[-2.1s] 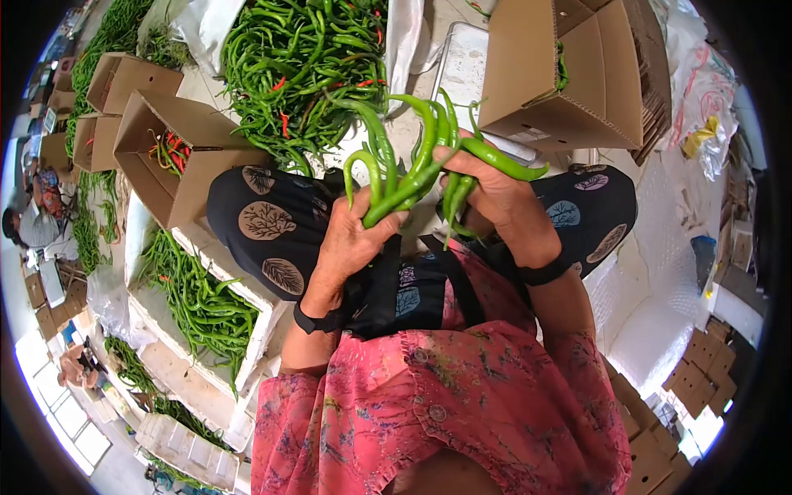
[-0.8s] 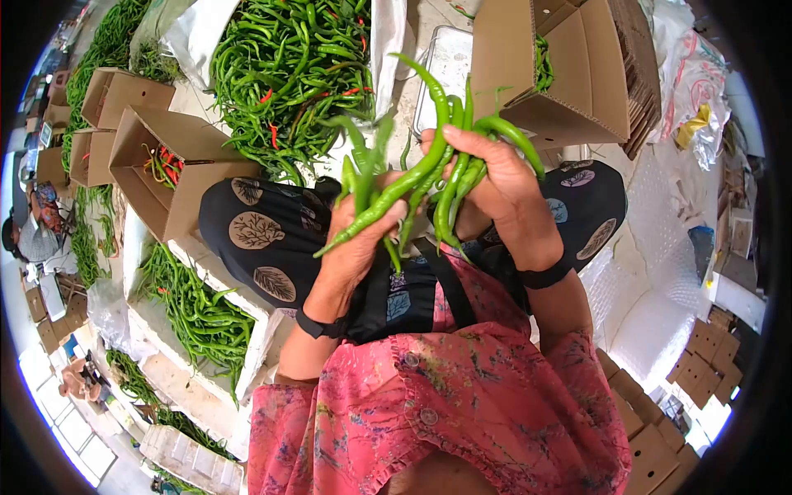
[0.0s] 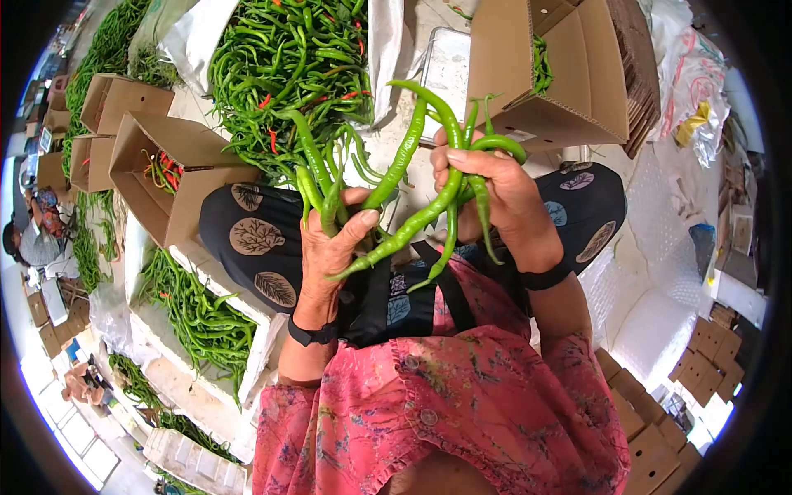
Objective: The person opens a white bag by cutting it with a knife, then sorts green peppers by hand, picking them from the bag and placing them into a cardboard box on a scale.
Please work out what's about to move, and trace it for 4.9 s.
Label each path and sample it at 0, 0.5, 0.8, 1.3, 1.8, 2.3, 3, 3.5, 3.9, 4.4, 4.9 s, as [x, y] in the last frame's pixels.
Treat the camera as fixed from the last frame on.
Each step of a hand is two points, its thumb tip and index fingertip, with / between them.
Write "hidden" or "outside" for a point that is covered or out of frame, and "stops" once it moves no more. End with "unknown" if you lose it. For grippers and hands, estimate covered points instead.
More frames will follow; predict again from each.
bunch of green peppers: [464, 173] [605, 119] [646, 45] hidden hidden hidden hidden hidden hidden hidden hidden
bunch of green peppers: [324, 186] [313, 177] [355, 176] [380, 184] [399, 203] [407, 202] [417, 190] [415, 174] [417, 132] [279, 205] [151, 334]
single green pepper: hidden hidden hidden hidden hidden hidden [347, 235] [306, 226] [278, 235] [290, 158] [306, 178]
left hand: [372, 214]/[369, 196] [310, 230]/[316, 198] [381, 213]/[373, 183] [407, 219]/[400, 194] [417, 245]/[416, 212] [399, 224]/[402, 202] [378, 236]/[394, 216] [324, 210]/[342, 194] [288, 206]/[298, 183] [299, 243]/[283, 220] [160, 339]/[163, 333]
right hand: [459, 155]/[436, 138] [608, 90]/[588, 69] [640, 10]/[625, 7] [560, 95]/[560, 86] [419, 178]/[396, 183] [447, 172]/[431, 172] [411, 168]/[394, 170] [411, 154]/[394, 142] [411, 111]/[401, 100] [306, 224]/[286, 189] [326, 222]/[314, 219]

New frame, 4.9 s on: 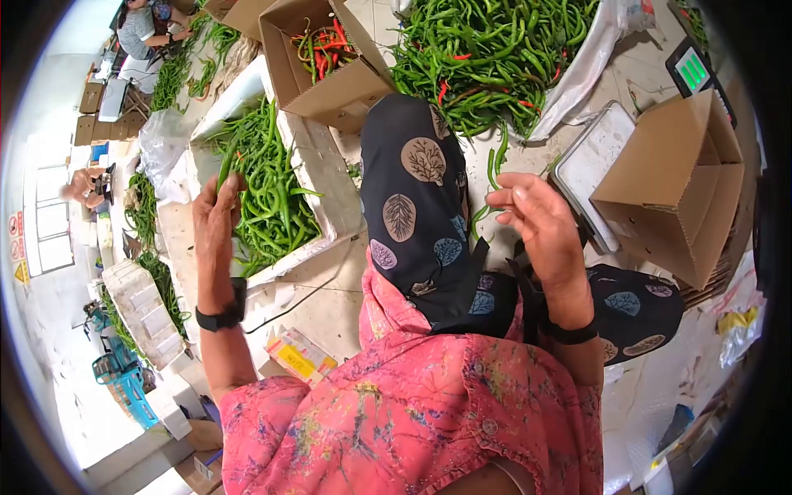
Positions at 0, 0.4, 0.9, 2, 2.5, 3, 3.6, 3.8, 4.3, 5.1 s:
single green pepper: [535, 146] [533, 164] [522, 189] [531, 148] [727, 193] hidden hidden hidden hidden hidden
bunch of green peppers: hidden hidden hidden hidden hidden [451, 30] [483, 8] outside [571, 108] [537, 168]
left hand: [238, 181]/[239, 178] [499, 170]/[505, 150] [296, 204]/[250, 195] [261, 127]/[249, 115] [386, 68]/[385, 65] [459, 43]/[423, 32] [473, 6]/outside outside [562, 106]/[569, 79] [528, 168]/[545, 134]
right hand: [522, 189]/[501, 180] [521, 201]/[511, 192] [513, 196]/[511, 194] [526, 148]/[521, 147] [728, 180]/[728, 176] [633, 182]/[627, 173] [577, 183]/[566, 179] [575, 186]/[563, 182] [625, 202]/[615, 193] [666, 157]/[648, 151]

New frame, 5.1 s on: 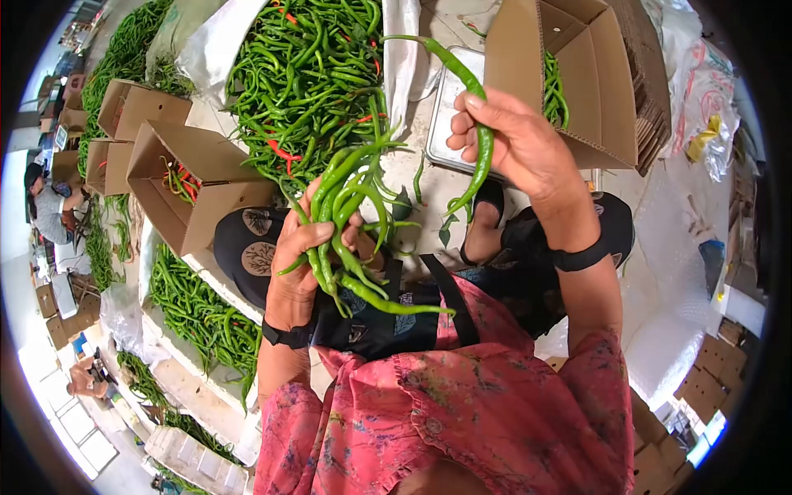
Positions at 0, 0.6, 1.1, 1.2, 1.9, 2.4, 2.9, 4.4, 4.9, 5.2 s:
bunch of green peppers: [344, 217] [360, 219] [361, 222] [364, 221] [316, 242] [320, 241] [367, 230] [358, 250] [372, 242] [393, 227]
small bunch of green peppers: [480, 124] [406, 180] [390, 196] [390, 198] [439, 183] [501, 162] [573, 129] hidden hidden hidden
left hand: [324, 232]/[342, 172] [362, 213]/[363, 183] [364, 217]/[367, 196] [364, 217]/[366, 200] [311, 223]/[318, 214] [321, 229]/[321, 211] [370, 222]/[374, 211] [328, 226]/[360, 209] [313, 219]/[353, 199] [310, 227]/[345, 200]
right hand: [476, 95]/[454, 104] [381, 208]/[389, 197] [374, 217]/[366, 202] [374, 215]/[368, 198] [445, 155]/[429, 161] [507, 118]/[482, 130] [607, 109]/[583, 98] [405, 177]/[392, 183] [379, 249]/[383, 230] [395, 214]/[392, 216]

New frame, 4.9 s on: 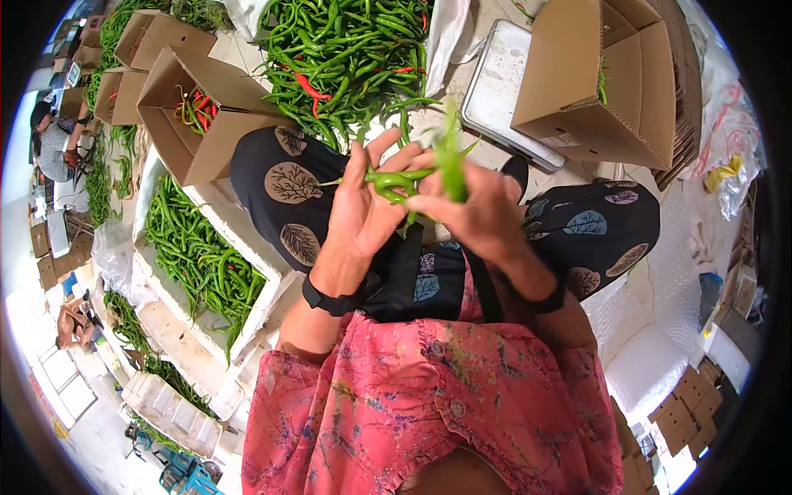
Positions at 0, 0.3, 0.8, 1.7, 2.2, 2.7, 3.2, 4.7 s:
bunch of green peppers: [415, 181] [440, 169] [437, 190] [465, 160] [511, 144] [513, 127] [503, 130] [465, 137]
left hand: [350, 147]/[398, 134] [348, 153]/[390, 132] [393, 189]/[420, 151] [248, 254]/[245, 235] [474, 175]/[469, 162] [485, 162]/[498, 174] [478, 168]/[506, 189] [463, 153]/[462, 142]
right hand: [425, 187]/[430, 169] [446, 155]/[440, 157] [431, 177]/[422, 173] [480, 138]/[459, 129] [525, 128]/[506, 107] [513, 137]/[496, 101] [508, 147]/[478, 108] [476, 143]/[449, 134]

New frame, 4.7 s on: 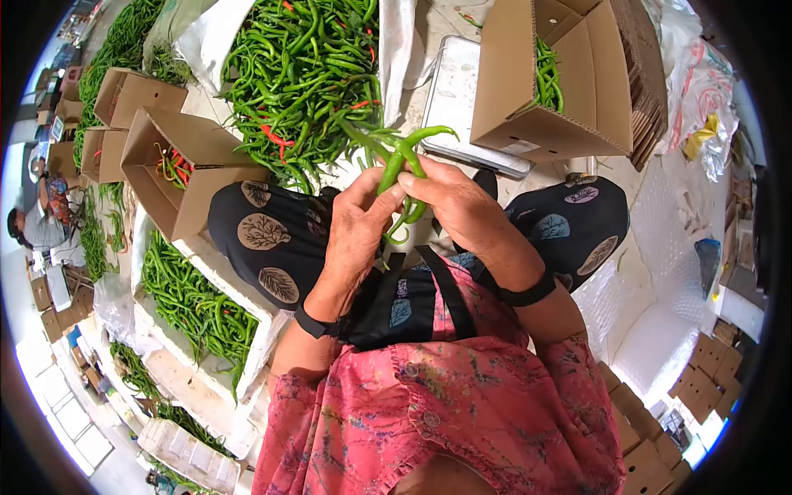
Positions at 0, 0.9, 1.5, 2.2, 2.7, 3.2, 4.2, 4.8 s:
bunch of green peppers: hidden hidden [268, 81] [263, 66] [207, 39] [265, 129] [312, 215] [334, 223]
left hand: [398, 189]/[399, 177] [186, 306]/[176, 298] [269, 96]/[278, 66] [265, 84]/[268, 62] [200, 33]/[201, 18] [243, 123]/[250, 99] [297, 202]/[305, 178] [320, 200]/[330, 177]
right hand: [407, 178]/[384, 172] [603, 108]/[585, 76] [397, 161]/[388, 164] [386, 157]/[377, 162] [383, 155]/[372, 157] [407, 126]/[393, 123] [465, 186]/[467, 171] [380, 237]/[368, 221]

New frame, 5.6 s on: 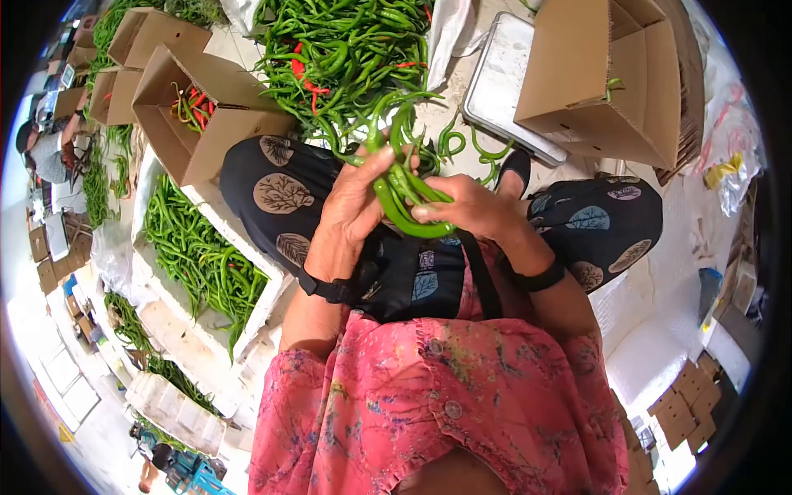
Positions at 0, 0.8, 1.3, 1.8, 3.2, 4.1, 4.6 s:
bunch of green peppers: [398, 179] [402, 181] [410, 171] [416, 167] [418, 158] [467, 137] [458, 136]
left hand: [385, 148]/[395, 133] [391, 154]/[396, 130] [429, 166]/[414, 123] [415, 154]/[413, 128] [397, 134]/[407, 114] [445, 153]/[445, 135] [452, 158]/[449, 141]
right hand: [418, 217]/[421, 203] [463, 169]/[444, 181] [472, 125]/[467, 139] [470, 126]/[451, 137] [436, 165]/[417, 166] [498, 106]/[485, 113] [469, 132]/[448, 131]

